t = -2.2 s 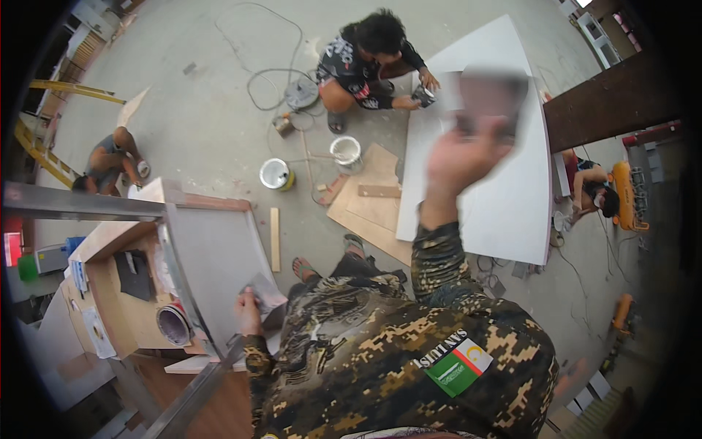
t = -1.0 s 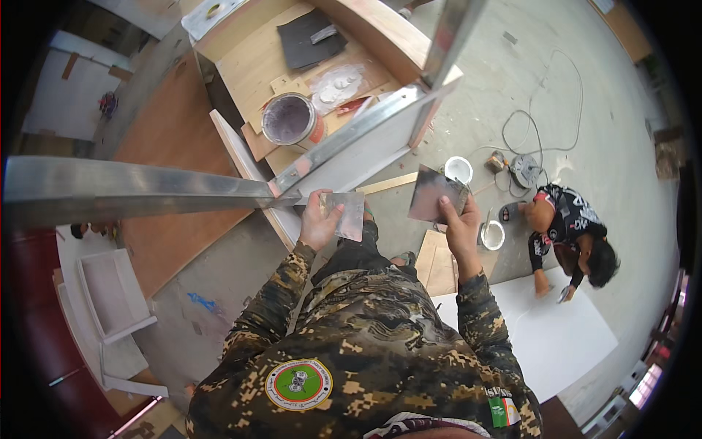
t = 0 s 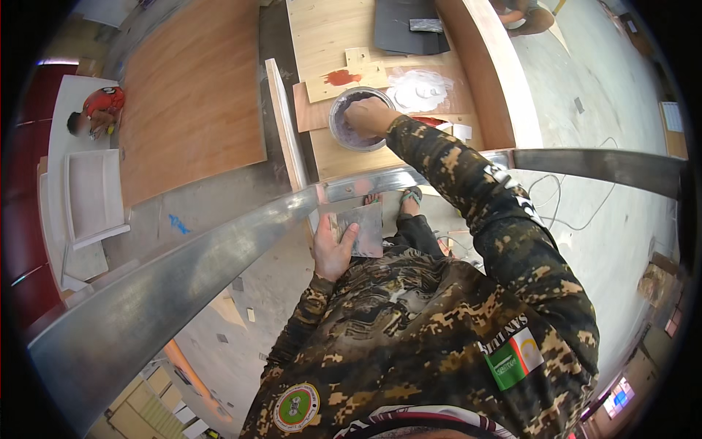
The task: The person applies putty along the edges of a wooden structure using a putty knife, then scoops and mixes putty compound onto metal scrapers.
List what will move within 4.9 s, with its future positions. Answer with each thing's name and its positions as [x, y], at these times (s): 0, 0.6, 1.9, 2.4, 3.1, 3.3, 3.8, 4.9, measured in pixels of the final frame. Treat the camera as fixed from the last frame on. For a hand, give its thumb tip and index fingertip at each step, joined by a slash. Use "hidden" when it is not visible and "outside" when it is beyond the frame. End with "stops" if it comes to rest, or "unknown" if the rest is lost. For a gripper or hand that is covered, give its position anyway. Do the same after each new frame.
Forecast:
gray metal scraper: [359, 229] [348, 229] [380, 160] [387, 143] [354, 132] [356, 147] [374, 179] [368, 191]
dark metal scraper with pinkish stains: [353, 119] [356, 124] [417, 154] [455, 119] [392, 149] [406, 134] [448, 122] [431, 123]
left hand: [355, 223]/[346, 209] [338, 227]/[328, 217] [356, 160]/[352, 144] [364, 151]/[356, 138] [331, 145]/[318, 130] [337, 153]/[324, 135] [352, 181]/[345, 165] [348, 194]/[339, 178]
right hand: [358, 124]/[353, 122] [364, 128]/[355, 126] [444, 177]/[424, 163] [465, 138]/[478, 108] [418, 155]/[402, 143] [420, 146]/[410, 132] [457, 128]/[444, 122] [442, 123]/[435, 123]

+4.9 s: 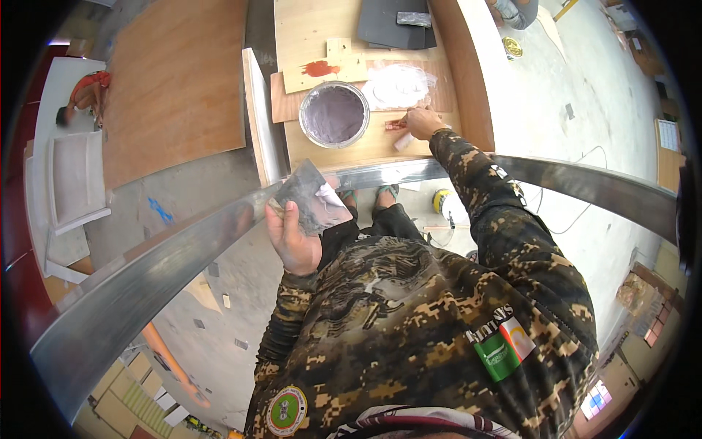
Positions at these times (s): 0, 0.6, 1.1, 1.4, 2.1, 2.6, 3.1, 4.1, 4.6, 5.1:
gray metal scraper: [311, 200] [331, 173] [412, 228] [416, 231] [360, 215] [344, 153] [343, 148] [346, 150] [340, 147] [339, 150]
dark metal scraper with pinkish stains: [401, 122] [427, 147] [480, 248] [477, 254] [442, 137] [405, 102] [406, 100] [402, 89] [397, 88] [410, 93]
left hand: [290, 203]/[283, 185] [309, 171]/[312, 151] [394, 213]/[397, 187] [404, 218]/[408, 197] [343, 209]/[344, 186] [330, 145]/[331, 131] [329, 138]/[330, 124] [332, 141]/[335, 125] [328, 139]/[331, 123] [326, 139]/[329, 125]
right hand: [413, 123]/[406, 123] [440, 166]/[423, 137] [471, 281]/[461, 268] [472, 285]/[462, 273] [460, 152]/[443, 139] [417, 101]/[415, 98] [415, 103]/[418, 99] [413, 89]/[415, 90] stops

